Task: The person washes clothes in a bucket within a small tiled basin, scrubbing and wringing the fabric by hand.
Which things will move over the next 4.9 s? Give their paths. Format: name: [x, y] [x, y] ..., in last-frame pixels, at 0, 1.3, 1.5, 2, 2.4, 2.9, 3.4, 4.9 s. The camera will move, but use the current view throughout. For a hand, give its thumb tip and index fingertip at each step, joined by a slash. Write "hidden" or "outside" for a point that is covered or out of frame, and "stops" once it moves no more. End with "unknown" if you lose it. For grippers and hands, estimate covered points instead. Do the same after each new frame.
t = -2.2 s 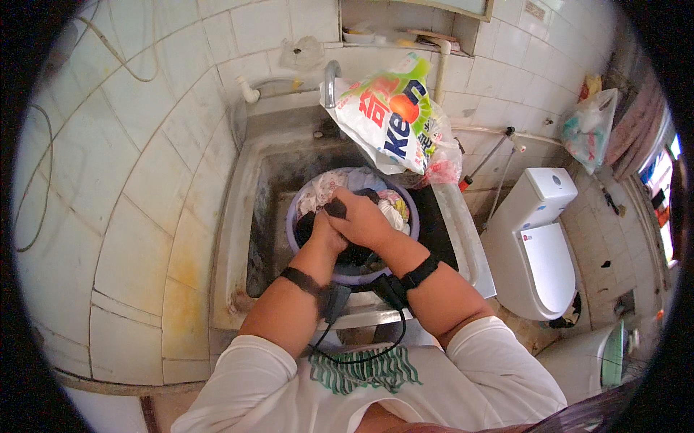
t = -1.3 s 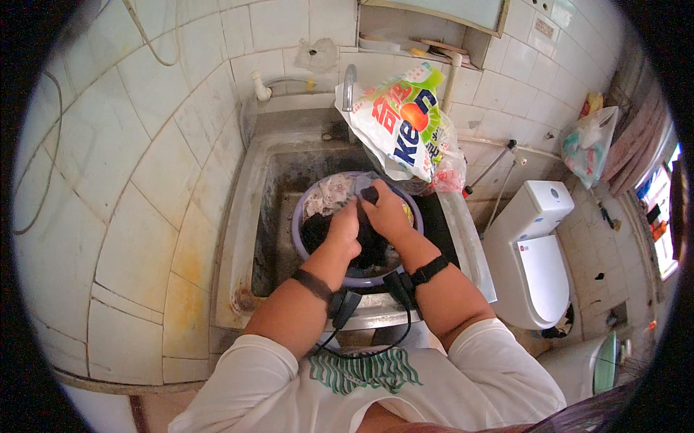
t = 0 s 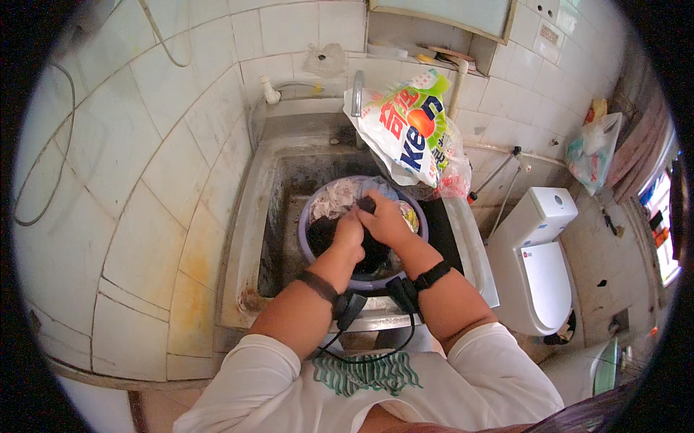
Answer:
black garment: [363, 238] [370, 235] [367, 225] [359, 220] [359, 233] [353, 234] [359, 234] [364, 245]
left hand: [356, 203]/[370, 205] [370, 197]/[368, 204] [356, 213]/[351, 196] [335, 190]/[331, 175] [351, 254]/[354, 241] [346, 273]/[351, 262] [355, 265]/[351, 249] [349, 199]/[361, 198]
right hand: [357, 212]/[366, 201] [373, 199]/[383, 190] [399, 175]/[395, 176] [391, 184]/[389, 178] [375, 255]/[369, 244] [375, 269]/[369, 262] [387, 266]/[376, 259] [349, 214]/[356, 204]

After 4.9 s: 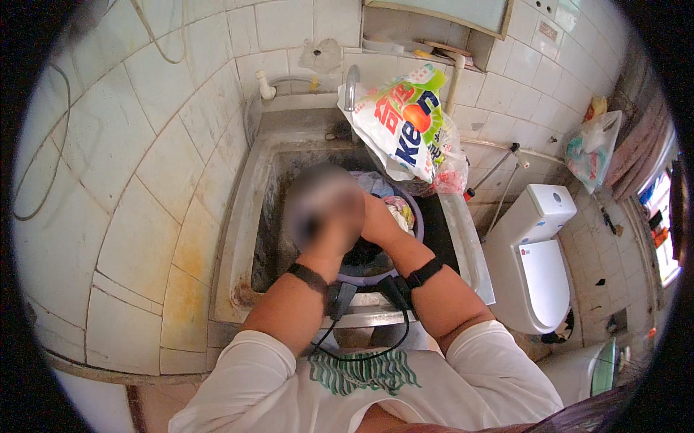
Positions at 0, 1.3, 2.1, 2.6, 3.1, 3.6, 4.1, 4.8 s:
left hand: [343, 194]/[356, 193] [342, 184]/[343, 187] [336, 191]/[348, 195] [347, 194]/[362, 197] [356, 191]/[368, 198] [358, 197]/[373, 202] [343, 196]/[358, 198] [354, 192]/[368, 195]
right hand: [343, 209]/[350, 199] [353, 198]/[358, 202] [342, 208]/[348, 205] [356, 198]/[362, 197] [363, 194]/[370, 197] [365, 192]/[371, 193] [340, 207]/[345, 204] [357, 199]/[364, 197]

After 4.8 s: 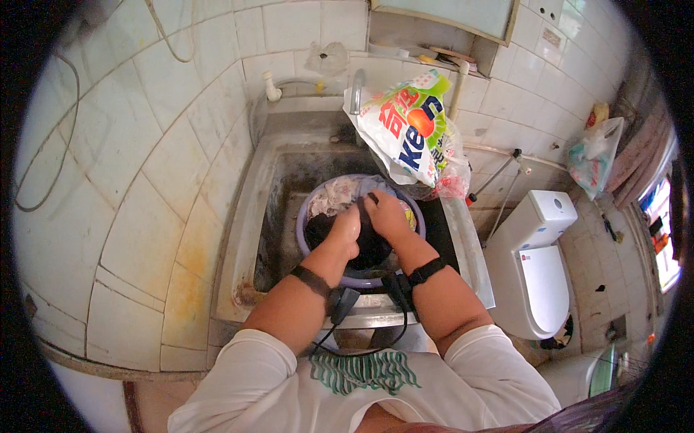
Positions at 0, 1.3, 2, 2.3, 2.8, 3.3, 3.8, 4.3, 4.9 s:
black garment: [365, 235] [363, 226] [354, 227] [351, 229] [350, 227] [363, 219] [353, 229] [365, 234] [366, 233]
left hand: [357, 195]/[371, 198] [355, 223]/[350, 213] [348, 239]/[347, 227] [348, 263]/[347, 254] [345, 263]/[344, 246] [348, 191]/[341, 185] [331, 193]/[342, 193] [359, 194]/[365, 201] [358, 198]/[371, 203]
right hand: [360, 201]/[367, 199] [382, 205]/[387, 193] [376, 240]/[363, 229] [382, 265]/[368, 255] [373, 257]/[372, 254] [384, 189]/[382, 184] [346, 215]/[352, 201] [367, 198]/[375, 198] [367, 195]/[374, 195]

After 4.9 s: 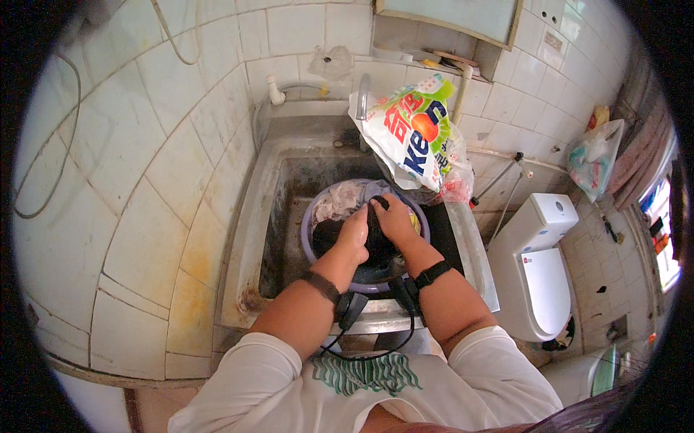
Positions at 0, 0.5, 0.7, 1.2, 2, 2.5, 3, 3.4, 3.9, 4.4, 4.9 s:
black garment: [372, 238] [372, 240] [373, 238] [372, 239] [370, 239] [372, 238] [359, 232] [365, 219] [355, 235] [357, 235] [369, 228]
left hand: [364, 204]/[377, 209] [369, 205]/[381, 206] [365, 200]/[378, 206] [363, 202]/[374, 206] [363, 202]/[377, 206] [366, 204]/[374, 207] [348, 208]/[343, 188] [340, 204]/[334, 186] [336, 250]/[344, 250] [348, 273]/[354, 266] [366, 235]/[358, 225]
right hand: [373, 201]/[380, 200] [367, 206]/[373, 204] [373, 204]/[377, 200] [369, 200]/[376, 196] [368, 204]/[375, 202] [376, 200]/[382, 199] [377, 222]/[380, 206] [396, 195]/[400, 184] [381, 263]/[367, 254] [385, 275]/[376, 265] [392, 194]/[386, 193]

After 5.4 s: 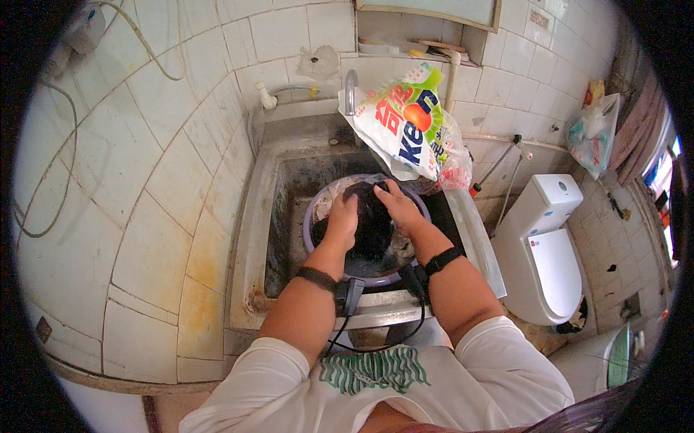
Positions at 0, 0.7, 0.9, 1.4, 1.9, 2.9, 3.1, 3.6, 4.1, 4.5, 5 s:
black garment: [369, 220] [370, 232] [371, 233] [375, 234] [366, 236] [362, 238] [365, 240] [367, 237] [375, 221] [374, 216] [358, 220]
left hand: [357, 195]/[351, 189] [355, 191]/[372, 193] [358, 193]/[366, 198] [360, 199]/[374, 204] [357, 200]/[372, 200] [345, 200]/[361, 199] [353, 200]/[368, 199] [358, 200]/[373, 199] [371, 212]/[362, 199] [348, 202]/[343, 201] [312, 179]/[308, 182]
right hand: [377, 189]/[379, 184] [358, 199]/[372, 194] [365, 197]/[374, 195] [371, 197]/[378, 196] [355, 207]/[363, 199] [349, 209]/[360, 204] [352, 206]/[361, 202] [354, 206]/[361, 196] [398, 174]/[397, 177] [413, 165]/[406, 167] [382, 209]/[381, 194]

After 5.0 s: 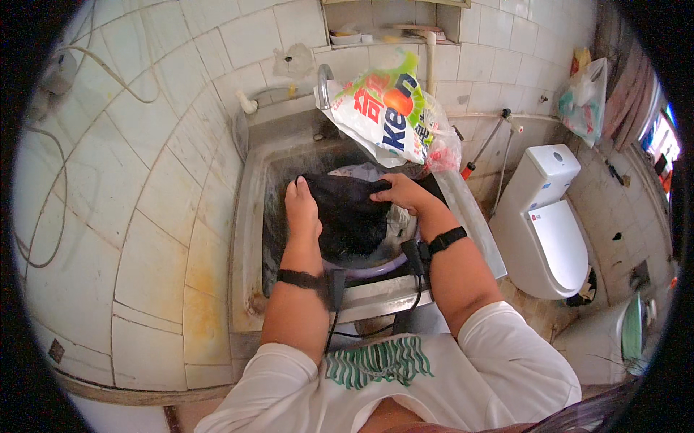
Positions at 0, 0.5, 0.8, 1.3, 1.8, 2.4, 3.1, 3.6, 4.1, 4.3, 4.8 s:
black garment: [349, 212] [349, 215] [355, 225] [347, 226] [366, 207] [360, 218] [362, 224] stops
left hand: [299, 177]/[296, 180] [313, 178]/[320, 179] [362, 228]/[356, 230] [356, 266]/[357, 248] [350, 191]/[346, 188] [337, 179]/[343, 179] [339, 184]/[354, 189] [350, 189]/[366, 190] [348, 192]/[364, 190] [350, 187]/[367, 189] [356, 188]/[370, 191]
right hand: [372, 198]/[370, 183] [379, 188]/[374, 177] [383, 247]/[373, 238] [382, 252]/[378, 247] [393, 164]/[389, 164] [356, 193]/[358, 189] [354, 189]/[361, 187] [354, 190]/[362, 184] [349, 194]/[354, 186] [356, 190]/[363, 184] [358, 186]/[365, 181]

